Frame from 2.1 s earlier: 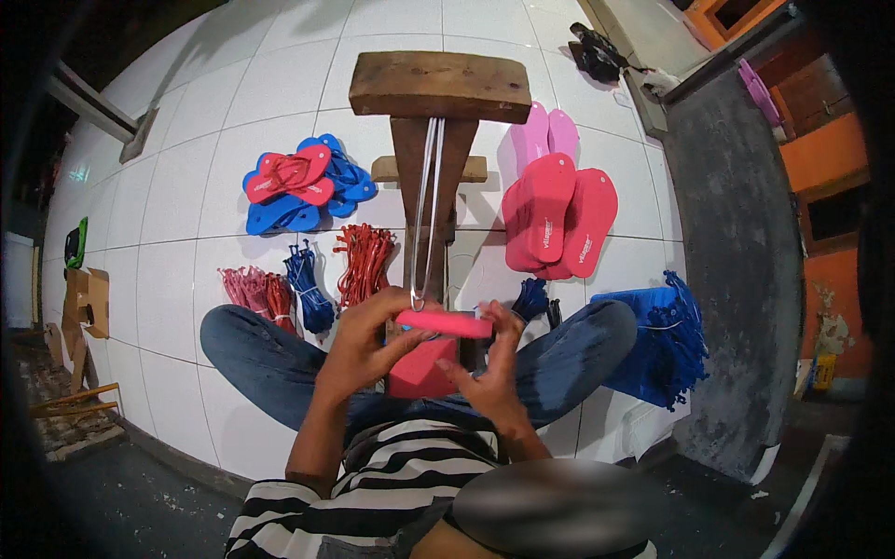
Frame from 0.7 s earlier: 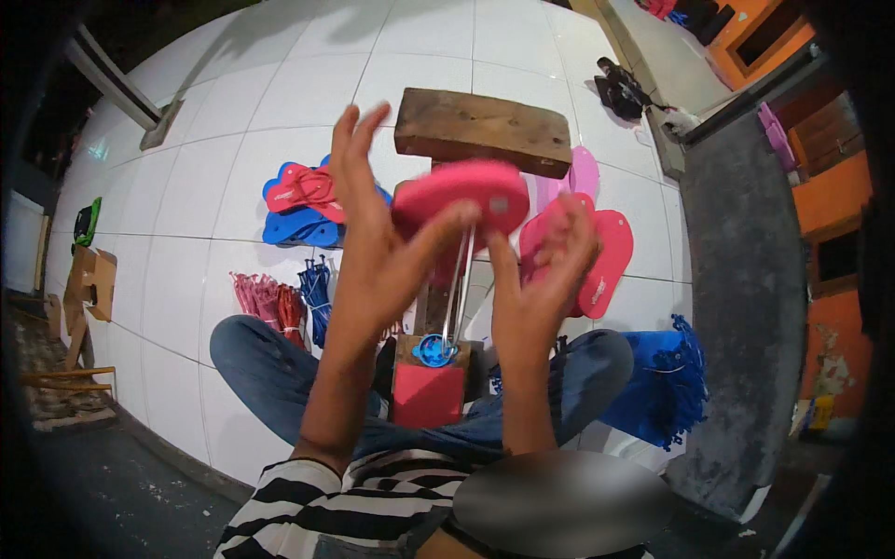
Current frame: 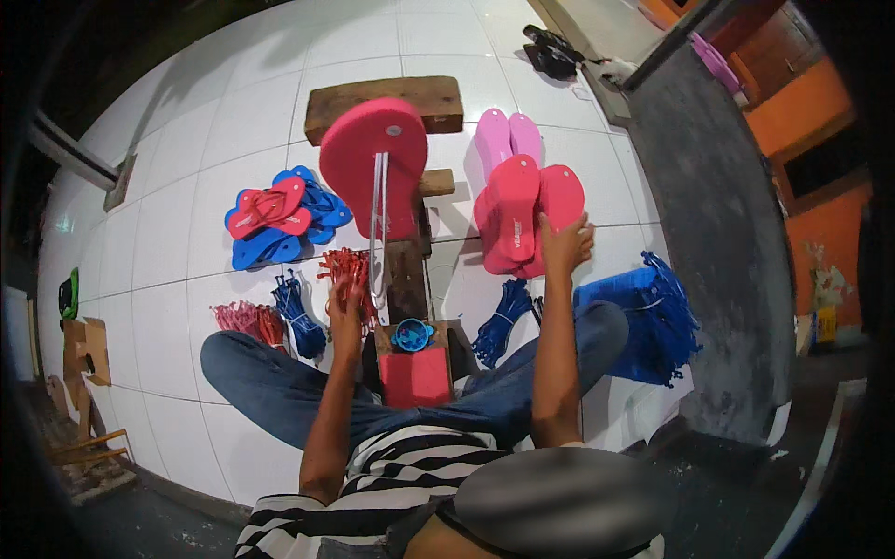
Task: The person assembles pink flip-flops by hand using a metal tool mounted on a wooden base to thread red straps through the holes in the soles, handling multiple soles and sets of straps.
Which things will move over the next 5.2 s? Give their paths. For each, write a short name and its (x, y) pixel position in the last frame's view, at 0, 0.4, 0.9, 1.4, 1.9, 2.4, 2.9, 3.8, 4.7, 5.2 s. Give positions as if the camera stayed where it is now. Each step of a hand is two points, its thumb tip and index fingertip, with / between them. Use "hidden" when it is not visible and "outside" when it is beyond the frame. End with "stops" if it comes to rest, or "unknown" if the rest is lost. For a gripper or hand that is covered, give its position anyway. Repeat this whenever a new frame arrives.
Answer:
pink flip-flop sole: (562, 207) (561, 197) (409, 331) (396, 312) (410, 332) (388, 279) (384, 220) (375, 155) (390, 173) (390, 173)
left hand: (354, 286)/(347, 273) (401, 309)/(397, 294) (386, 356)/(386, 325) (379, 344)/(361, 314) (382, 325)/(358, 286) (368, 296)/(346, 261) (370, 217)/(336, 197) (301, 87)/(342, 74) (386, 322)/(373, 307) (396, 338)/(385, 321)
right hand: (544, 213)/(584, 211) (536, 238)/(588, 223) (420, 348)/(453, 305) (410, 342)/(427, 308) (416, 340)/(432, 284) (409, 313)/(443, 229) (405, 233)/(483, 160) (431, 112)/(435, 87) (459, 265)/(465, 262) (421, 334)/(421, 325)

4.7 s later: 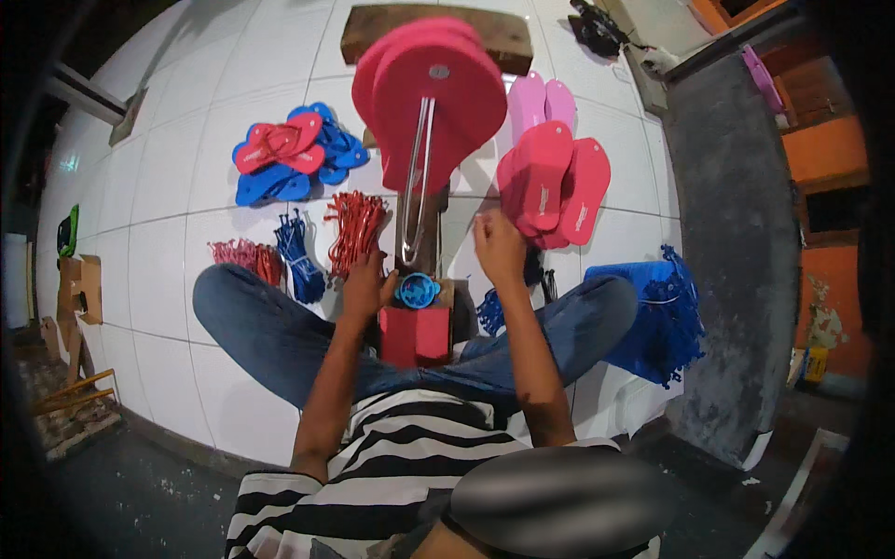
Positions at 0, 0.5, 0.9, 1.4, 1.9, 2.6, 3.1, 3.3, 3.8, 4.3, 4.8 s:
pink flip-flop sole: (544, 175) (544, 175) (544, 175) (547, 170) (464, 267) (388, 263) (381, 212) (368, 181) (383, 204) (416, 100) (418, 114)
left hand: (394, 273)/(383, 255) (402, 290)/(393, 271) (401, 282)/(394, 268) (414, 265)/(409, 253) (469, 259)/(451, 210) (399, 302)/(381, 285) (412, 279)/(366, 225) (415, 228)/(327, 138) (411, 196)/(305, 88) (420, 100)/(326, 34) (403, 131)/(363, 78)
right hand: (481, 224)/(488, 222) (429, 290)/(430, 281) (434, 285)/(438, 273) (520, 189)/(564, 181) (444, 311)/(498, 271) (436, 300)/(450, 263) (434, 291)/(463, 226) (439, 256)/(490, 190) (446, 227)/(540, 153) (443, 129)/(536, 66) (440, 145)/(480, 97)

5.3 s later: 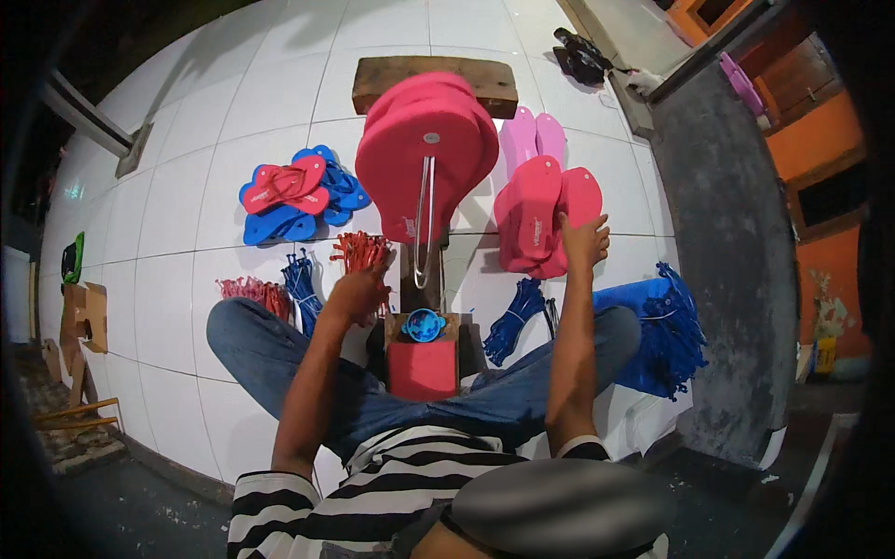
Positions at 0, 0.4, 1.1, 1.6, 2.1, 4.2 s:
pink flip-flop sole: (579, 207) (580, 202) (426, 309) (426, 295) (425, 261) (430, 180)
left hand: (388, 289)/(385, 270) (421, 299)/(422, 272) (411, 335)/(405, 304) (404, 317)/(387, 285) (417, 280)/(353, 230) (405, 276)/(398, 260)
right hand: (565, 215)/(606, 217) (559, 235)/(607, 227) (454, 336)/(457, 308) (445, 322)/(460, 285) (441, 295)/(484, 222) (427, 347)/(429, 319)

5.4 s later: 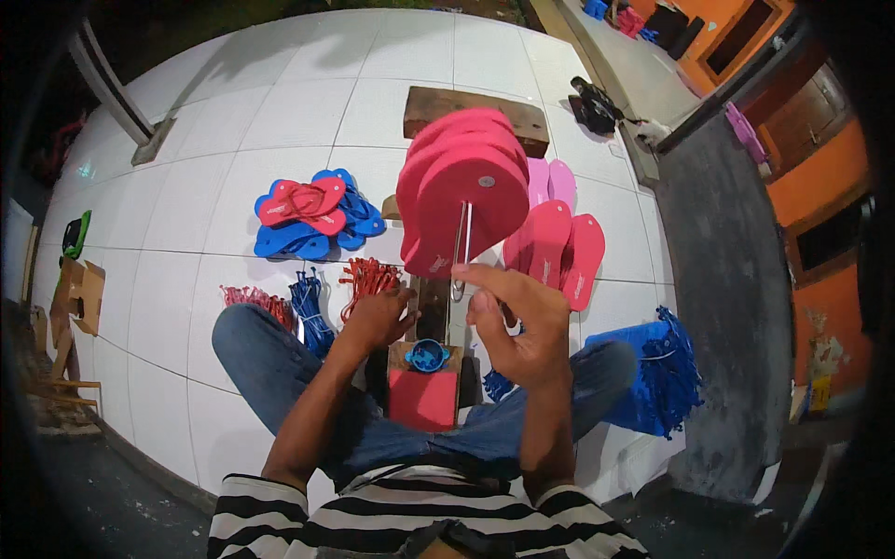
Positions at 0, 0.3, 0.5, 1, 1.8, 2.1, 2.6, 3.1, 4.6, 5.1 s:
red flip-flop strap: hidden hidden hidden hidden (375, 270) (396, 282) (428, 308) (444, 312) (475, 455) (555, 379)
red flip-flop strap: hidden hidden hidden hidden (375, 270) (391, 287) (395, 314) (415, 321) (431, 454) (400, 403)
left hand: (416, 314)/(410, 295) (416, 321)/(412, 299) (416, 323)/(412, 301) (375, 296)/(362, 289) (368, 260)/(361, 257) (394, 271)/(394, 273) (389, 276)/(398, 297) (401, 326)/(397, 315) (422, 463)/(410, 456) (373, 402)/(378, 399)
right hand: (479, 284)/(463, 250) (478, 280)/(465, 249) (480, 278)/(465, 247) (468, 280)/(480, 265) (411, 300)/(420, 278) (394, 305)/(395, 293) (437, 293)/(427, 298) (460, 312)/(455, 326) (495, 461)/(491, 461) (575, 372)/(563, 388)

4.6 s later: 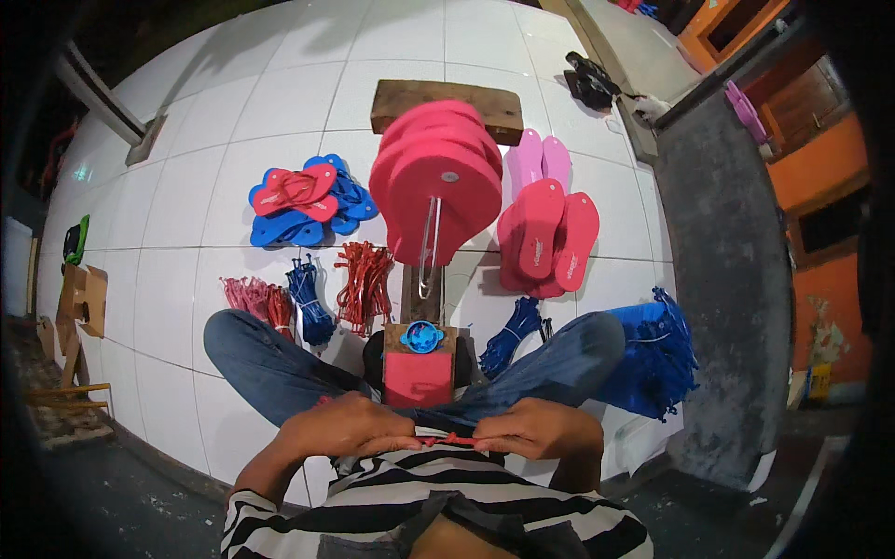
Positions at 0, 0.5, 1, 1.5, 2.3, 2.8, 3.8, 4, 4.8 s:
red flip-flop strap: (464, 442) (541, 371) (488, 332) (399, 333) (398, 317) (383, 338) (442, 342) (450, 335) (552, 352)
red flip-flop strap: (422, 440) (393, 391) (445, 378) (413, 387) (423, 379) (414, 385) hidden hidden (402, 407)
left hand: (413, 450)/(403, 442) (367, 390)/(372, 386) (442, 371)/(445, 359) (410, 349)/(415, 350) (382, 302)/(406, 293) (388, 341)/(386, 332) (430, 359)/(449, 354) (446, 363)/(459, 357) (420, 192)/(419, 146)
right hand: (483, 449)/(480, 447) (560, 364)/(550, 378) (510, 290)/(484, 297) (431, 358)/(436, 333) (426, 357)/(414, 357) (432, 369)/(436, 361) (455, 343)/(452, 318) (457, 319)/(451, 295) (449, 294)/(446, 284)

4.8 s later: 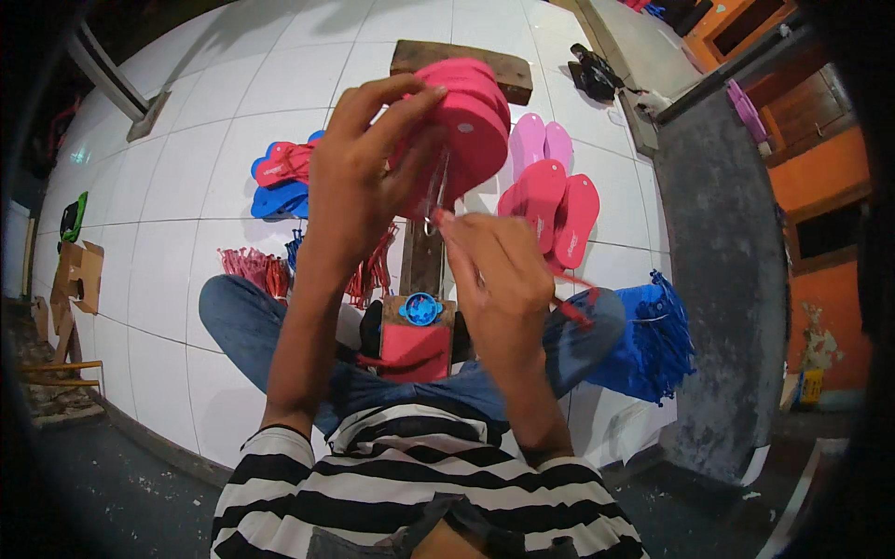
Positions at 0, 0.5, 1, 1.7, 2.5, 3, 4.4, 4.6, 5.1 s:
pink flip-flop sole: (459, 148) (452, 155) (448, 169) (456, 178) (440, 292) (424, 269) (487, 171) (476, 140) (475, 156)
red flip-flop strap: (559, 299) (575, 264) (474, 216) (456, 298) (438, 378) (421, 338) hidden (463, 183) (446, 266)
left hand: (433, 137)/(435, 93) (450, 145)/(439, 103) (447, 132)/(430, 95) (441, 155)/(444, 131) (432, 280)/(423, 240) (393, 284)/(374, 250) (446, 164)/(411, 143) (422, 138)/(394, 132) (432, 327)/(433, 315)
right hand: (456, 240)/(456, 226) (464, 213)/(463, 197) (484, 146)/(493, 114) (467, 174)/(483, 146) (448, 287)/(489, 254) (462, 292)/(405, 287) (452, 202)/(554, 151) (465, 176)/(568, 145) (440, 305)/(441, 297)

